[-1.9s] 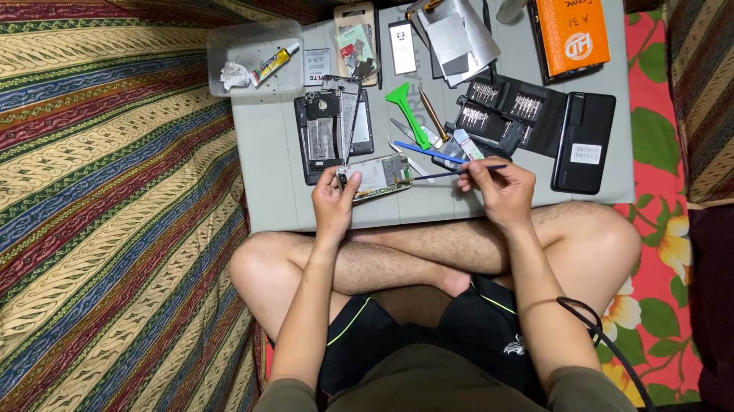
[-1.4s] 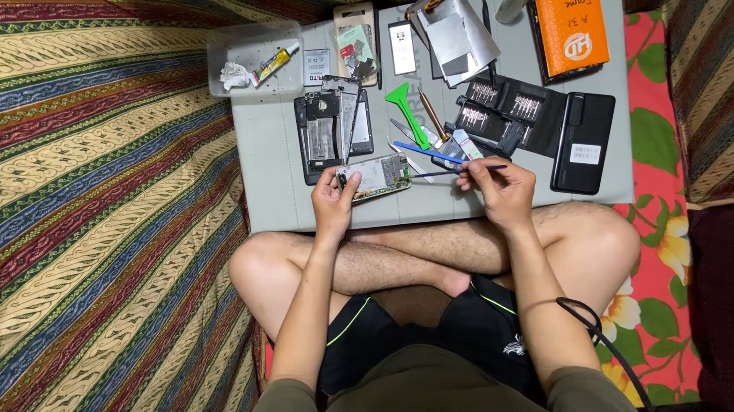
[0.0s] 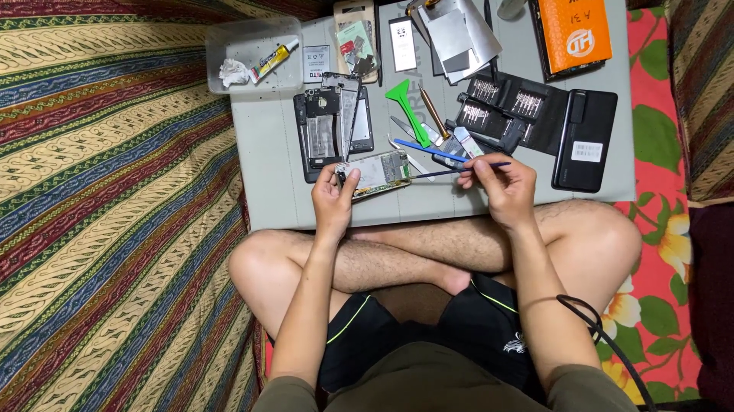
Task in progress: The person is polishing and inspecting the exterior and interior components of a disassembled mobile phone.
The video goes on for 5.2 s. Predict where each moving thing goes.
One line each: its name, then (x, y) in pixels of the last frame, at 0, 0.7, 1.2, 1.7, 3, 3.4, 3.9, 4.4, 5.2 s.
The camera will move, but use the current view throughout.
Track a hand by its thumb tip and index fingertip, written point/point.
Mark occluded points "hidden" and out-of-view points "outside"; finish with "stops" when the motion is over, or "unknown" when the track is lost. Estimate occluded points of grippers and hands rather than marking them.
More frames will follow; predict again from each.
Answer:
opened phone body with exposed circuit board: (374, 174) (375, 173) (376, 173) (376, 174) (375, 173) (375, 173) (375, 173) (375, 173) (332, 176)
thin dark-handled brush: (458, 171) (450, 177) (456, 173) (448, 173) (467, 168) (468, 168) (468, 169) (506, 157) (490, 114)
left hand: (357, 171)/(349, 164) (358, 171)/(350, 163) (359, 171)/(351, 164) (358, 171)/(351, 164) (357, 171)/(351, 164) (358, 170)/(351, 163) (357, 170)/(350, 163) (357, 171)/(350, 164) (305, 165)/(304, 159)
right hand: (479, 159)/(469, 165) (468, 169)/(457, 175) (476, 165)/(465, 171) (470, 165)/(458, 169) (490, 156)/(478, 163) (493, 154)/(482, 162) (494, 155)/(483, 164) (519, 146)/(503, 153) (515, 141)/(507, 138)

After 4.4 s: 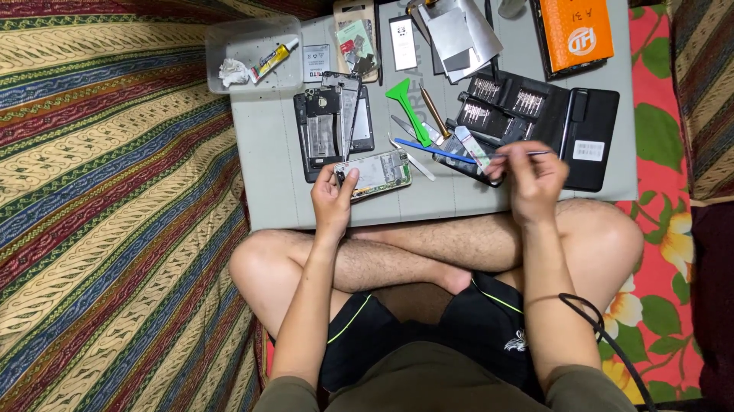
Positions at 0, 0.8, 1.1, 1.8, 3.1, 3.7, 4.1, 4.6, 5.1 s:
opened phone body with exposed circuit board: (374, 173) (331, 175) (333, 177) (337, 188) (386, 275) (390, 280) (392, 283) (382, 287) (384, 287)
thin dark-handled brush: (505, 156) (487, 113) (482, 127) (457, 171) stops
left hand: (356, 171)/(348, 163) (303, 165)/(302, 159) (305, 165)/(305, 161) (311, 172)/(311, 175) (359, 289)/(362, 267) (378, 277)/(385, 264) (377, 283)/(384, 273) (354, 267)/(360, 263) (361, 270)/(366, 264)
right hand: (518, 144)/(502, 152) (514, 140)/(506, 136) (508, 148)/(505, 145) (428, 211)/(423, 213) (404, 294)/(415, 262) (388, 312)/(390, 298) (392, 307)/(395, 293) (388, 305)/(387, 293) (389, 304)/(388, 292)

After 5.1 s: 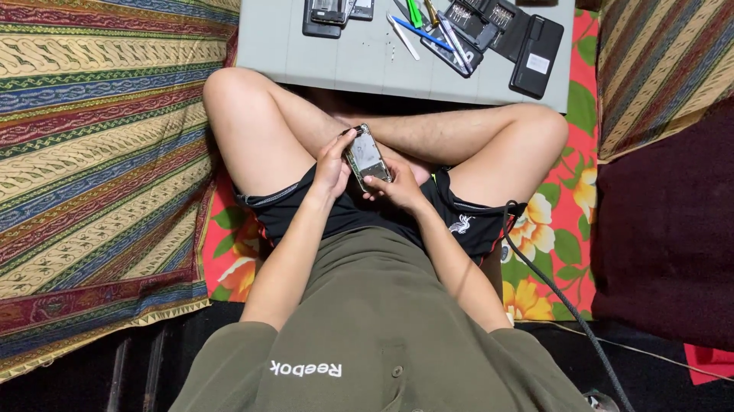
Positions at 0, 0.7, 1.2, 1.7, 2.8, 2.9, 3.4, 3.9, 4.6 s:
left hand: (354, 129)/(357, 131) (353, 128)/(355, 130) (352, 127)/(352, 128) (353, 126)/(354, 127) (354, 124)/(351, 115) stops

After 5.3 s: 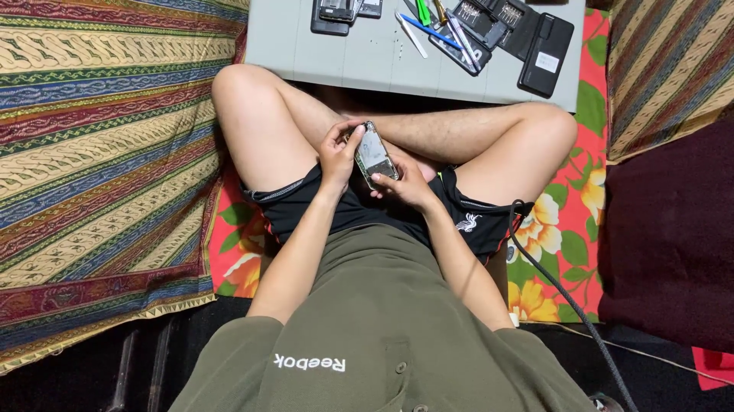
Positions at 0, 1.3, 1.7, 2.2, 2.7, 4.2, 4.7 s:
opened phone body with exposed circuit board: (374, 157) (374, 160) (372, 159) (373, 160) (374, 159) (373, 164) (382, 178)
left hand: (364, 126)/(358, 117) (365, 129)/(366, 130) (363, 128)/(366, 127) (362, 126)/(367, 128) (367, 130)/(367, 134) (368, 135)/(370, 131) (389, 154)/(390, 150)
right hand: (373, 178)/(373, 168) (375, 182)/(374, 173) (374, 183)/(373, 172) (376, 183)/(374, 172) (376, 180)/(374, 170) (372, 182)/(378, 160) (394, 153)/(397, 150)

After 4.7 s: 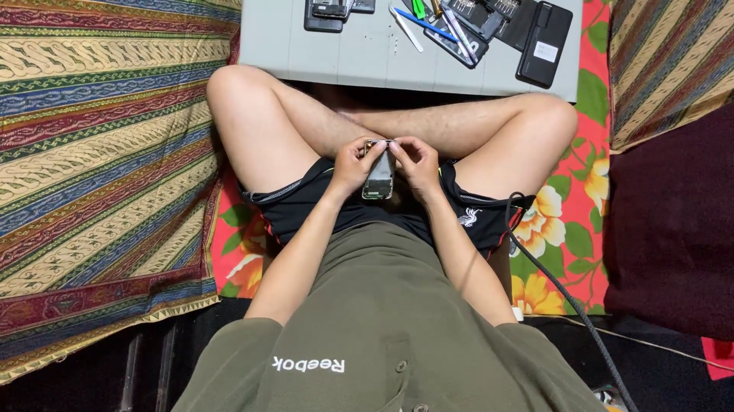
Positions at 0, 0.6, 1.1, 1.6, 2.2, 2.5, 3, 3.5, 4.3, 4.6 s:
opened phone body with exposed circuit board: (378, 171) (377, 141) (355, 90) (351, 65) (353, 43) (356, 40) (362, 44) stops
black plastic phone midframe: (476, 13) (476, 13) (476, 13) outside outside outside outside outside outside outside
left hand: (385, 146)/(386, 141) (372, 108)/(374, 105) (344, 60)/(348, 59) (339, 37)/(343, 37) (340, 17)/(344, 17) (347, 12)/(350, 12) (354, 16)/(361, 17) (352, 10)/(362, 27) (341, 18)/(355, 26) (340, 20)/(353, 26)
right hand: (390, 145)/(393, 141) (382, 109)/(386, 107) (481, 45)/(491, 42) (478, 26)/(491, 22) outside (377, 6)/outside (367, 9)/outside (365, 23)/outside (406, 20)/outside (407, 43)/(418, 35)

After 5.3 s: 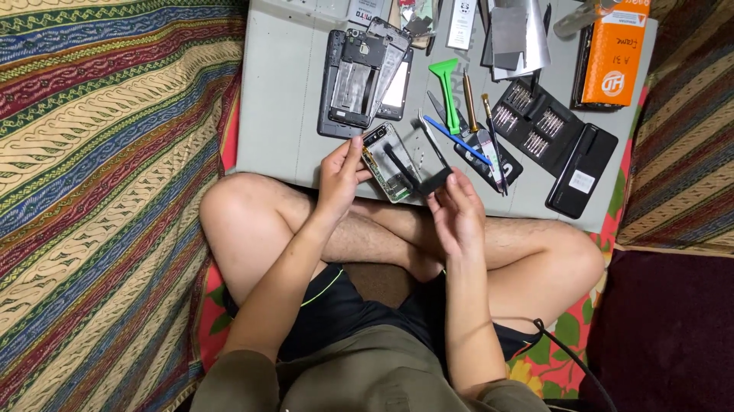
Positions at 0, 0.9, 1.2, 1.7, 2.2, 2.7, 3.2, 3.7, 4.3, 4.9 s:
opened phone body with exposed circuit board: (389, 164) (394, 165) (396, 165) (396, 167) (395, 169) (400, 182) (400, 183) (399, 184) (399, 188) (400, 191)
black plastic phone midframe: (416, 158) (398, 164) (398, 165) (398, 166) (397, 168) (401, 183) (402, 184) (400, 185) (401, 190) (401, 192)
left hand: (356, 139)/(373, 135) (359, 142)/(378, 135) (360, 143)/(380, 135) (382, 156)/(384, 139) (378, 156)/(382, 140) (391, 169)/(397, 152) (394, 173)/(400, 153) (388, 165)/(394, 151) (387, 167)/(393, 160) (395, 176)/(399, 166)
right hand: (453, 178)/(452, 169) (427, 185)/(432, 181) (429, 187)/(434, 181) (429, 188)/(434, 184) (427, 189)/(434, 181) (413, 154)/(413, 146) (416, 159)/(411, 153) (420, 159)/(418, 152) (414, 163)/(416, 160) (413, 176)/(415, 163)

